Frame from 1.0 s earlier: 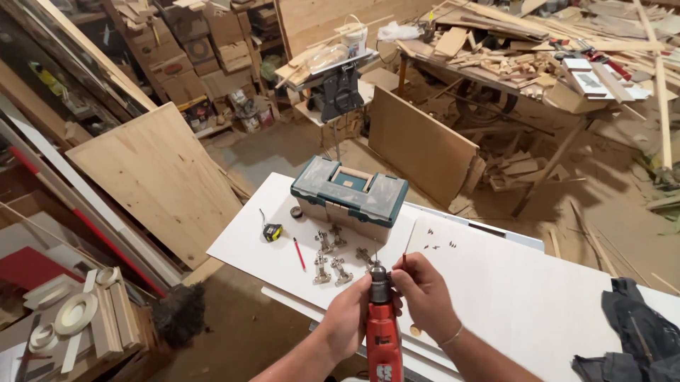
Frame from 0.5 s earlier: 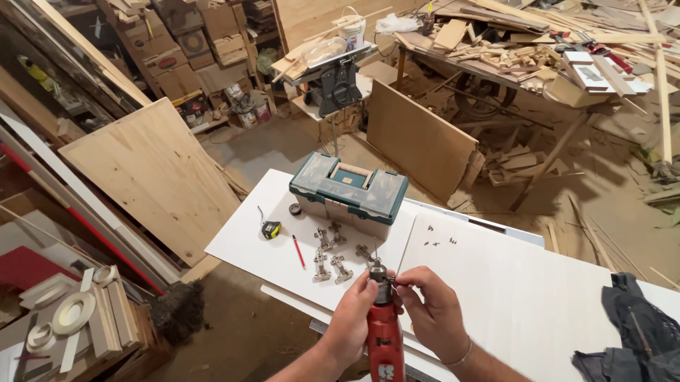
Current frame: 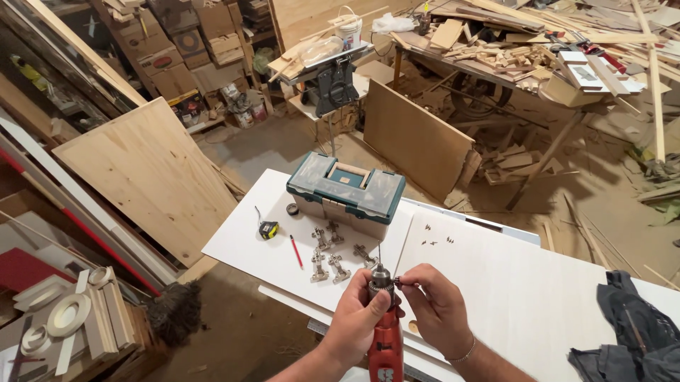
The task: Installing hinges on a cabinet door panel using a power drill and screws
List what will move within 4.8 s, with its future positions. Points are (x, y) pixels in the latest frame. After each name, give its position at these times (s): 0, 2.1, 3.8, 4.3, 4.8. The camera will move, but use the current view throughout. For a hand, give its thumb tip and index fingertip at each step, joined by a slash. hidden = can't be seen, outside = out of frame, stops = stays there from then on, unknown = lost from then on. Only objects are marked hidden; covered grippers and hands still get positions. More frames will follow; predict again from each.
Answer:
red power drill: (386, 342) (399, 346) (407, 344) (398, 336) (389, 328)
left hand: (384, 294)/(385, 285) (431, 293)/(419, 304) (430, 328)/(423, 340) unknown
right hand: (407, 285)/(402, 282) (442, 273)/(426, 257) outside/(412, 327) unknown

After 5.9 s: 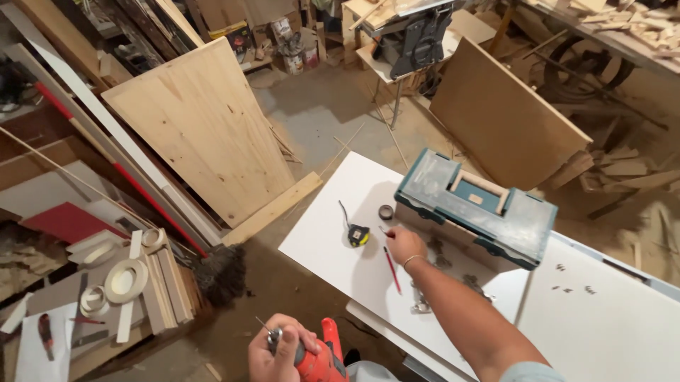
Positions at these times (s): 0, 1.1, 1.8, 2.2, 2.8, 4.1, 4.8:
red power drill: (316, 363) outside outside outside outside (394, 292) (382, 268)
left hand: (291, 324)/(307, 348) (459, 283)/(460, 311) outside outside outside (396, 277)/(382, 274) (388, 264)/(367, 252)
right hand: (393, 240)/(386, 237) outside outside outside outside (450, 366)/(440, 346) (481, 368)/(489, 347)

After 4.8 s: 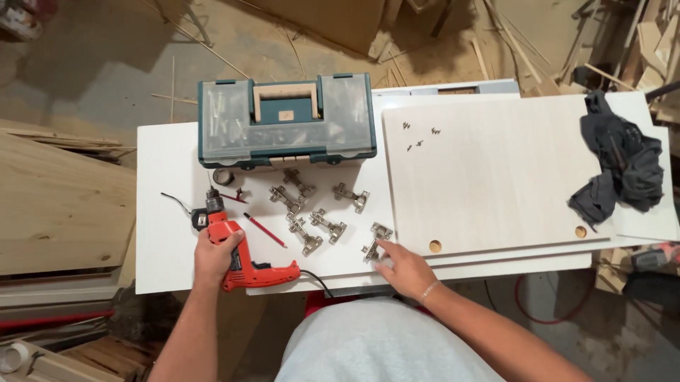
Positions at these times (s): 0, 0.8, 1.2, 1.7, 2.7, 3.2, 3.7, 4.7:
metal cabinet hinge: (376, 242) (372, 236) (372, 232) (375, 240) (399, 255) (401, 275) (413, 301) (423, 311)
left hand: (248, 235)/(225, 234) (245, 233)/(218, 231) (240, 231)/(215, 226) (360, 247)/(364, 244) (380, 241)/(386, 256) (390, 258)/(393, 260) (413, 291)/(409, 295) (423, 307)/(419, 312)
right hand: (375, 268)/(376, 243) (370, 249)/(386, 238) (374, 243)/(383, 242) (378, 254)/(388, 251) (403, 265)/(415, 266) (411, 268)/(416, 274) (421, 287)/(422, 289) (426, 301)/(429, 302)

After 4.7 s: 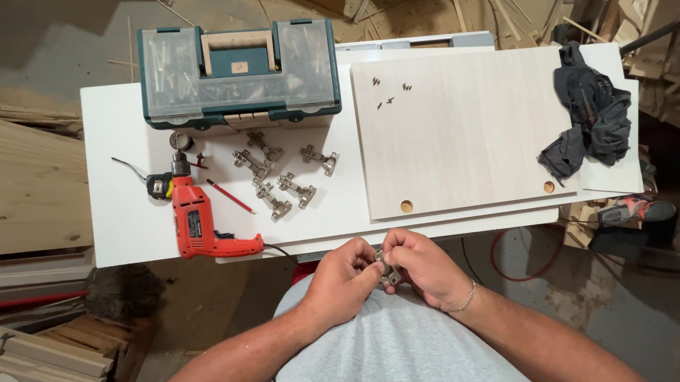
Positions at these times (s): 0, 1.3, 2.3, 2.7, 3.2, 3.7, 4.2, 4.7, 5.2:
metal cabinet hinge: (385, 270) (379, 247) (402, 221) (405, 223) (403, 220) (407, 220) (404, 219) stops
metal cabinet hinge: (319, 159) (319, 159) (319, 159) (319, 159) (319, 159) (319, 159) (319, 159) (321, 161) (397, 204)
left hand: (381, 264)/(376, 269) (380, 236)/(386, 234) (407, 204)/(400, 199) (410, 208)/(399, 201) (408, 197)/(398, 195) (397, 211)/(394, 206) (397, 209)/(393, 206) (316, 168)/(314, 165) (396, 222)/(385, 215)
right hand: (386, 259)/(388, 259) (391, 266)/(379, 255) (411, 228)/(403, 234) (413, 230)/(405, 239) (413, 240)/(406, 242) (419, 208)/(417, 201) (414, 207)/(416, 203) (431, 233)/(430, 231) (416, 226)/(402, 224)

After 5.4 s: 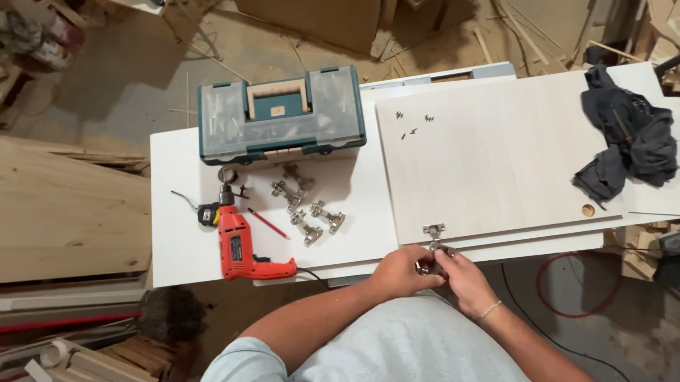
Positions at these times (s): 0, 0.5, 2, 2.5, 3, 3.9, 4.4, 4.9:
metal cabinet hinge: (430, 260) (420, 271) (603, 222) (605, 219) (607, 219) (606, 217) (598, 214) (598, 217)
left hand: (442, 281)/(436, 264) (416, 267)/(416, 269) (475, 236)/(479, 241) (533, 235)/(528, 241) (535, 233)/(529, 239) (456, 229)/(450, 233) (458, 247)/(452, 225) (479, 256)/(462, 228)
right hand: (438, 248)/(431, 259) (419, 289)/(414, 280) (606, 232)/(605, 227) (612, 228)/(618, 232) (634, 171)/(630, 172) (608, 223)/(606, 202) (595, 228)/(595, 201) (599, 224)/(603, 205)

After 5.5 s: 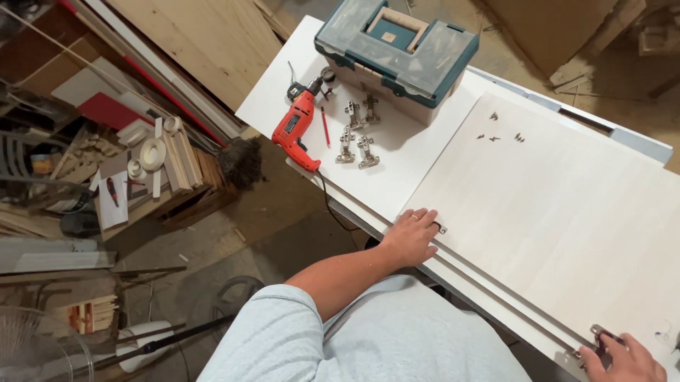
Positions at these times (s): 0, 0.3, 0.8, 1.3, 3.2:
left hand: (436, 250)/(434, 228) (434, 247)/(431, 230) (429, 250)/(430, 224) (426, 253)/(436, 222) (396, 217)/(395, 219)
right hand: (584, 351)/(606, 339) (581, 348)/(602, 335) (574, 337)/(595, 331) (567, 342)/(601, 327) (562, 311)/(584, 309)

